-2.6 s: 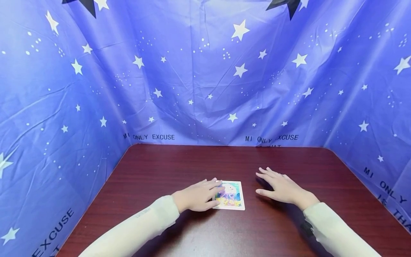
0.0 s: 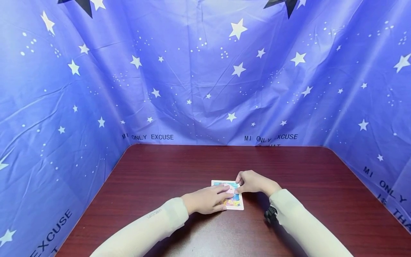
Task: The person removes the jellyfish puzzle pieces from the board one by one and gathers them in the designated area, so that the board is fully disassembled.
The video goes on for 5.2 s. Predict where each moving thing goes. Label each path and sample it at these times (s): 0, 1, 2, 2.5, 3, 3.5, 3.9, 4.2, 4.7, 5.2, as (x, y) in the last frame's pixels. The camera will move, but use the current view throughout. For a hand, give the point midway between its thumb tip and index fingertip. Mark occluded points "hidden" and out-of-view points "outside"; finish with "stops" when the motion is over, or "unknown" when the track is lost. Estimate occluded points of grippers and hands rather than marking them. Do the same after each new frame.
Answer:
blue and pink corner puzzle piece: (236, 186) (235, 185) (285, 184) (301, 186) stops
right hand: (240, 189) (238, 185) (289, 184) (305, 187) (305, 185) (292, 182) (266, 182) (251, 183) (237, 188) (233, 190)

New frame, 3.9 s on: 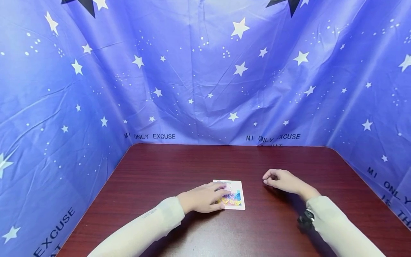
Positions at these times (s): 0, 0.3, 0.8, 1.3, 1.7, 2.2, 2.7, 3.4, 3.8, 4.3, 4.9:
pale pink edge puzzle piece: (228, 186) (228, 186) (228, 186) (228, 186) (227, 186) (228, 186) (228, 186) (227, 184) (241, 183) (270, 184) (289, 187)
right hand: (268, 182) (253, 183) (238, 188) (235, 190) (234, 189) (234, 189) (234, 187) (233, 185) (245, 182) (274, 183) (294, 187)

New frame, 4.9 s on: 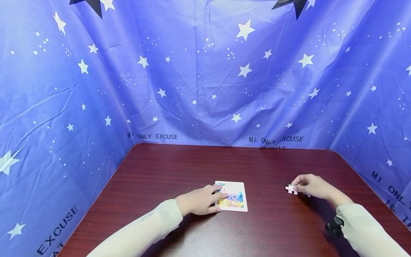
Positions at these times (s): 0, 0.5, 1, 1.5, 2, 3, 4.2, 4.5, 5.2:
turquoise corner puzzle piece: (221, 186) (221, 186) (221, 186) (221, 186) (221, 186) (221, 186) (221, 187) (221, 186) (248, 183)
right hand: (297, 190) (297, 189) (297, 189) (289, 186) (265, 184) (230, 188) (225, 186) (225, 184) (252, 182)

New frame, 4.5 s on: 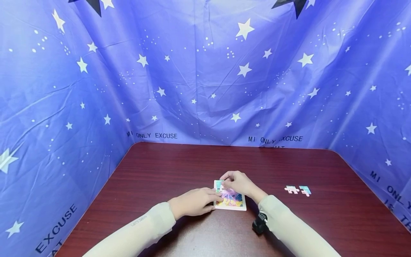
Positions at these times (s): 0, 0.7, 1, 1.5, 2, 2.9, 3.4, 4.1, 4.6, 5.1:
turquoise corner puzzle piece: (220, 186) (247, 183) (265, 184) (276, 187) stops
right hand: (225, 183) (251, 182) (268, 183) (280, 187) (282, 187) (282, 187) (274, 184) (243, 194) (240, 197) (239, 196)

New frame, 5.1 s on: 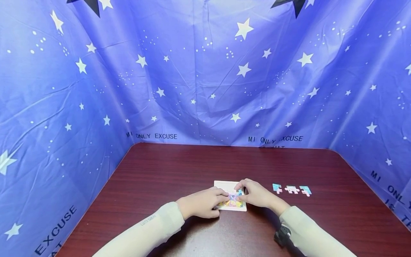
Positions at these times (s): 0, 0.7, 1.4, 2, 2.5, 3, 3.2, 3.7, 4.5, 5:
blue and purple edge puzzle piece: (238, 195) (238, 194) (236, 194) (256, 191) (294, 196) (312, 203) stops
right hand: (239, 196) (239, 194) (240, 193) (258, 191) (296, 195) (315, 203) (315, 202) (313, 202) (281, 192) (244, 192)

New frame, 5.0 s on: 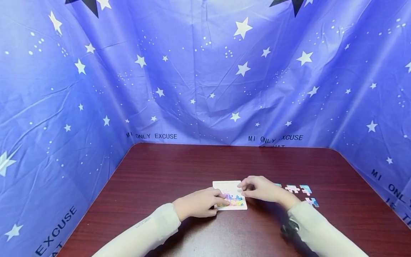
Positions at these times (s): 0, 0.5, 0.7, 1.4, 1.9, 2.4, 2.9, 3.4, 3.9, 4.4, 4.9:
pink and purple center puzzle piece: (229, 196) (229, 196) (229, 196) (229, 195) (231, 192) (246, 194) (280, 197) (297, 200) stops
right hand: (244, 192) (233, 195) (233, 195) (233, 194) (234, 189) (249, 189) (282, 194) (300, 197) (300, 198) (299, 198) (294, 195)

